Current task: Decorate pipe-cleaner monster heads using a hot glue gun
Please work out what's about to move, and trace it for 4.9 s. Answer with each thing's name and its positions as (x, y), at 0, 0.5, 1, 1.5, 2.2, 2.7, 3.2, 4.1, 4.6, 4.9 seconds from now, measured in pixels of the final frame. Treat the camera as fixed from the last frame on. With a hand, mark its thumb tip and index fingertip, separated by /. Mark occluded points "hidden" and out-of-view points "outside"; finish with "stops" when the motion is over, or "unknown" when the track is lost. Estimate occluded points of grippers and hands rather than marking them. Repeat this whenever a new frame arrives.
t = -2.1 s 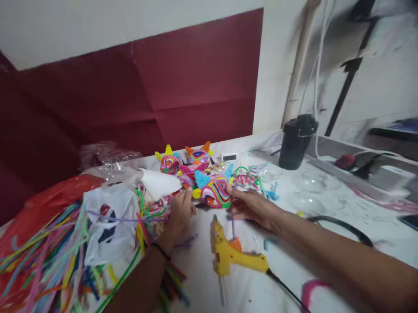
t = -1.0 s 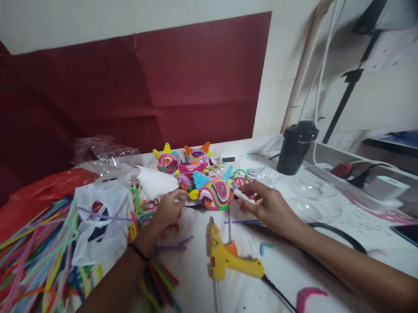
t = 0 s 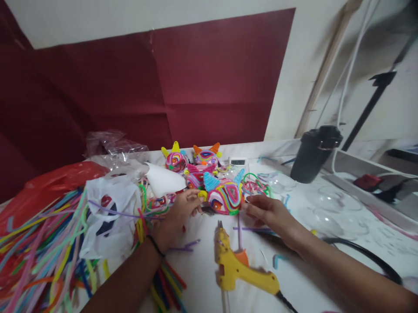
left hand: (204, 199)/(203, 198) (203, 199)/(202, 198) (207, 199)/(206, 194) (202, 197)/(208, 195) (204, 197)/(206, 197) (204, 197)/(206, 196) (204, 195)/(205, 193) (204, 195)/(203, 191) stops
right hand: (241, 203)/(244, 205) (265, 251)/(259, 244) (297, 276)/(283, 263) (235, 208)/(227, 197) (226, 203)/(218, 197) (226, 204)/(217, 197) (232, 205)/(225, 198) (288, 238)/(275, 224) (346, 289)/(319, 274) unknown

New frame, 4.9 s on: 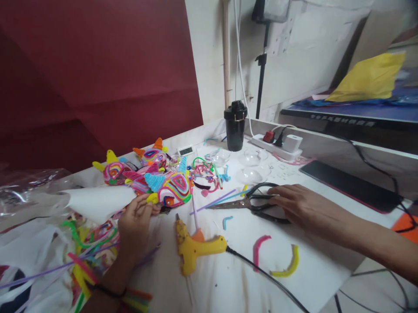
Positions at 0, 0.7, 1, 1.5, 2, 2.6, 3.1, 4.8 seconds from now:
yellow hot glue gun: (195, 247) (195, 247) (195, 247) (195, 247) (195, 247) (190, 252) (194, 252) (156, 187)
pipe-cleaner monster head with blue horns: (172, 189) (174, 190) (173, 192) (173, 194) (173, 195) (172, 195) (172, 196) (168, 202)
left hand: (152, 203)/(149, 196) (150, 203)/(151, 198) (149, 205)/(151, 200) (150, 207)/(151, 203) (149, 206)/(151, 202) (151, 206)/(152, 201) (151, 206)/(154, 202) (152, 210)/(155, 205)

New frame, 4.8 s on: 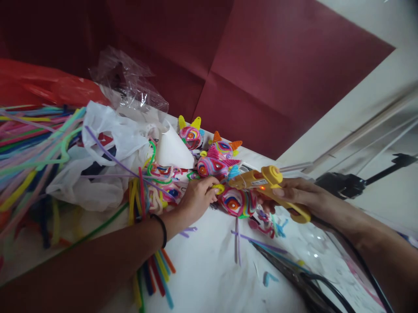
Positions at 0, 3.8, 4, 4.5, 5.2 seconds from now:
yellow hot glue gun: (268, 184) (260, 291) (269, 300) stops
pipe-cleaner monster head with blue horns: (236, 199) (243, 194) (242, 194) (245, 197) (245, 199)
left hand: (215, 190)/(222, 190) (222, 181)/(218, 180) (222, 181)/(217, 180) (225, 182)/(218, 180) (229, 190)/(223, 187)
right hand: (265, 186)/(261, 206) (276, 306)/(262, 284) (285, 258)/(272, 234) (264, 206)/(264, 189) (256, 203)/(254, 193)

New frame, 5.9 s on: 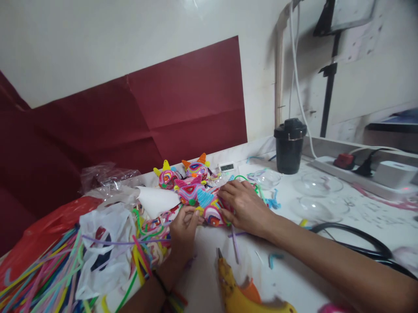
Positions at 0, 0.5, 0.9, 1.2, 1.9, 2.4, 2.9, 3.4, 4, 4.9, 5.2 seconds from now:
right hand: (219, 210)/(219, 200) (220, 210)/(218, 200) (219, 209)/(218, 201) (219, 209)/(219, 201) (218, 210)/(217, 202) (220, 213)/(217, 204) (219, 212)/(216, 203) (220, 212)/(216, 203) (220, 211)/(215, 201) (218, 207)/(217, 200) (221, 195)/(220, 185)

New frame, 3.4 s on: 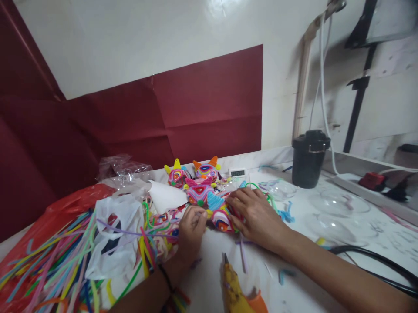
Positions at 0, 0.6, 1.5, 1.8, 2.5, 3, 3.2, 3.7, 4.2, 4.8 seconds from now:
pipe-cleaner monster head with blue horns: (221, 215) (222, 215) (223, 214) (227, 213) (231, 210) (229, 212) (229, 212) (225, 215) (224, 215) (237, 212)
left hand: (204, 213)/(205, 215) (205, 214)/(206, 215) (205, 213)/(205, 213) (203, 212)/(204, 212) (203, 210)/(204, 209) (205, 212)/(203, 210) (207, 214)/(203, 210) (205, 214)/(204, 212) (201, 213)/(204, 212) (188, 203)/(191, 201)
right hand: (230, 215)/(227, 206) (230, 214)/(226, 203) (229, 210)/(228, 202) (234, 197)/(233, 187) (254, 174)/(252, 171) (238, 206)/(233, 198) (239, 206)/(233, 200) (238, 211)/(229, 204) (236, 210)/(229, 205) (257, 178)/(251, 171)

